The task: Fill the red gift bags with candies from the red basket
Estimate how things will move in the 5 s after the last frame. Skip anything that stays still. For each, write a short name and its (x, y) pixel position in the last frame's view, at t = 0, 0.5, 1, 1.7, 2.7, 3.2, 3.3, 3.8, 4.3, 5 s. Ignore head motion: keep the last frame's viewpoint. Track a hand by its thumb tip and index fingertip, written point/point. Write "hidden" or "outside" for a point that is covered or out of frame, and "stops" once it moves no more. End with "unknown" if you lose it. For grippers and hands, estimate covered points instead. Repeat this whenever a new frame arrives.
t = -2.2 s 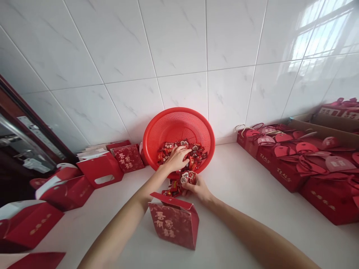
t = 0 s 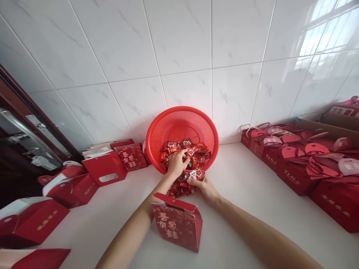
red gift bag with gold characters: (177, 223) (177, 223) (177, 223) (180, 224) (180, 221) (185, 218) stops
bunch of red and white wrapped candies: (195, 176) (196, 175) (196, 163) (190, 191) (198, 179) (195, 177) (192, 181) (194, 179) (199, 177) (187, 193)
small orange-red candy: (185, 158) (181, 159) (153, 199) (170, 198) hidden hidden hidden hidden hidden hidden
left hand: (188, 159)/(189, 151) (183, 158)/(183, 156) (155, 197)/(157, 197) (166, 192)/(169, 199) (171, 196)/(178, 199) (183, 213)/(187, 191) (184, 215)/(186, 192) (185, 214)/(189, 188) (186, 216)/(189, 188) (185, 217)/(190, 184)
right hand: (186, 180)/(191, 182) (187, 180)/(191, 181) (185, 174)/(190, 171) (182, 200)/(184, 194) (191, 184)/(192, 182) (178, 190)/(181, 179) (178, 191)/(178, 182) (174, 185)/(189, 188) (185, 172)/(195, 175) (185, 199)/(170, 196)

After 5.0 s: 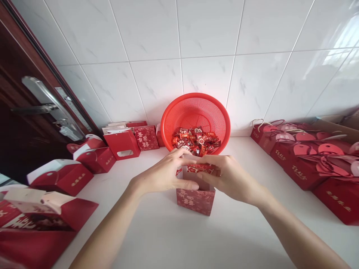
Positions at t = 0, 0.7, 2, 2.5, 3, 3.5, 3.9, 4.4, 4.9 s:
red gift bag with gold characters: (195, 193) (197, 188) (198, 188) (200, 200) (200, 193) (202, 193) (202, 186) (202, 183) (202, 183)
left hand: (199, 188)/(204, 163) (202, 181)/(200, 163) (192, 182)/(195, 169) (189, 220)/(198, 198) (195, 204)/(205, 182) (197, 200)/(209, 186) (194, 176)/(203, 158) (193, 173)/(192, 174) (192, 169)/(198, 166)
right hand: (201, 174)/(188, 170) (202, 171)/(204, 155) (203, 181)/(196, 162) (220, 218)/(196, 180) (217, 200)/(198, 173) (217, 201)/(197, 177) (212, 172)/(203, 169) (206, 167)/(210, 176) (208, 169)/(204, 173)

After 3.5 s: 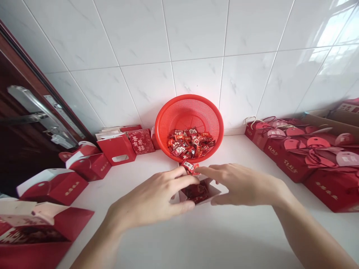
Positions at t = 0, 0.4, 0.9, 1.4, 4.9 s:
red gift bag with gold characters: (196, 193) (197, 186) (197, 183) (196, 183) hidden
left hand: (192, 200)/(203, 185) (189, 176)/(197, 158) (187, 173)/(187, 175) (187, 170)/(193, 166) (172, 145)/(174, 148)
right hand: (212, 199)/(192, 177) (207, 171)/(197, 169) (200, 167)/(205, 176) (203, 168)/(199, 173) unknown

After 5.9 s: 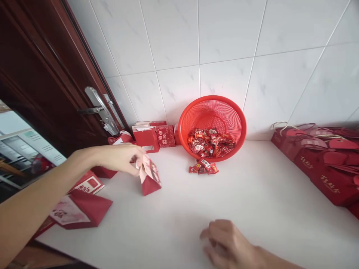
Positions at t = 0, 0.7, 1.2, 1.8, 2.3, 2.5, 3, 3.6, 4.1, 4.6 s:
gift bag with cartoon couple: (149, 176) (202, 197) (195, 206) stops
bunch of red and orange wrapped candies: (208, 167) (208, 167) (208, 167) (211, 170) (212, 173) (212, 172) (213, 171) (217, 169) (218, 167) (211, 171)
dark red wrapped candy: (194, 169) (194, 169) (194, 169) (198, 169) (199, 169) (200, 169) (199, 171) (203, 171) stops
left hand: (136, 169)/(134, 167) (199, 176)/(208, 178) (197, 167)/(197, 162) (196, 174)/(203, 169) (203, 176)/(205, 162) (203, 176)/(206, 163) (204, 174)/(206, 170) (206, 168)/(206, 164) (203, 166)/(204, 162) (202, 168)/(209, 169)
right hand: (204, 248)/(200, 244) (209, 210)/(213, 193) (219, 185)/(218, 181) (215, 172)/(212, 170) (219, 166)/(218, 169) (214, 170)/(215, 169) (213, 176)/(214, 173) (215, 169)/(219, 171) (216, 168)/(218, 170) (210, 171)/(209, 173)

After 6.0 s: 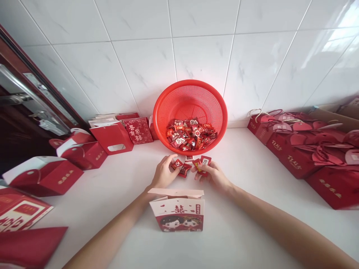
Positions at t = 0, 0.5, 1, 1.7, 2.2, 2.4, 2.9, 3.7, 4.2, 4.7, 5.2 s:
red candy with white label: hidden hidden hidden hidden (179, 141) (179, 141) (178, 141) (177, 140) (176, 140) (173, 136) (174, 135)
left hand: (177, 166)/(178, 157) (189, 172)/(194, 170) (184, 170)/(184, 163) (183, 169)/(187, 162) (178, 157)/(179, 154) (174, 145)/(175, 141) (175, 145)/(176, 139) (173, 141)/(175, 137) (171, 141)/(174, 140) (170, 136)/(175, 132) (172, 137)/(177, 130)
right hand: (197, 165)/(196, 168) (195, 166)/(192, 166) (196, 168)/(197, 162) (197, 168)/(197, 161) (199, 163)/(200, 161) (196, 168)/(196, 163) (194, 171)/(194, 164) (194, 173)/(193, 165) stops

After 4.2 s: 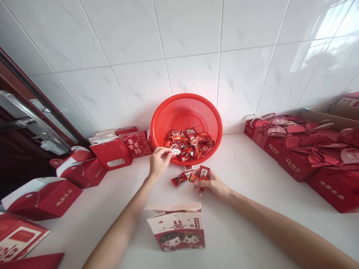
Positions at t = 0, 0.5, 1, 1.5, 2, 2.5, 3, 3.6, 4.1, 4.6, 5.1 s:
red candy with white label: (174, 152) (171, 147) (172, 147) (172, 146) (172, 148) (188, 169) (191, 173) (192, 175) stops
left hand: (170, 152)/(172, 151) (169, 148)/(173, 143) (171, 149)/(175, 142) (172, 148)/(174, 141) (171, 148)/(175, 139) (182, 166)/(186, 171) (181, 170)/(191, 166) (192, 171)/(194, 171) (192, 173)/(191, 176) (191, 174)/(189, 179) (191, 172)/(191, 174)
right hand: (193, 184)/(192, 176) (192, 185)/(192, 176) (192, 186)/(191, 177) (192, 186)/(191, 177) (192, 186)/(190, 177) (196, 176)/(195, 172) (195, 179)/(194, 172) stops

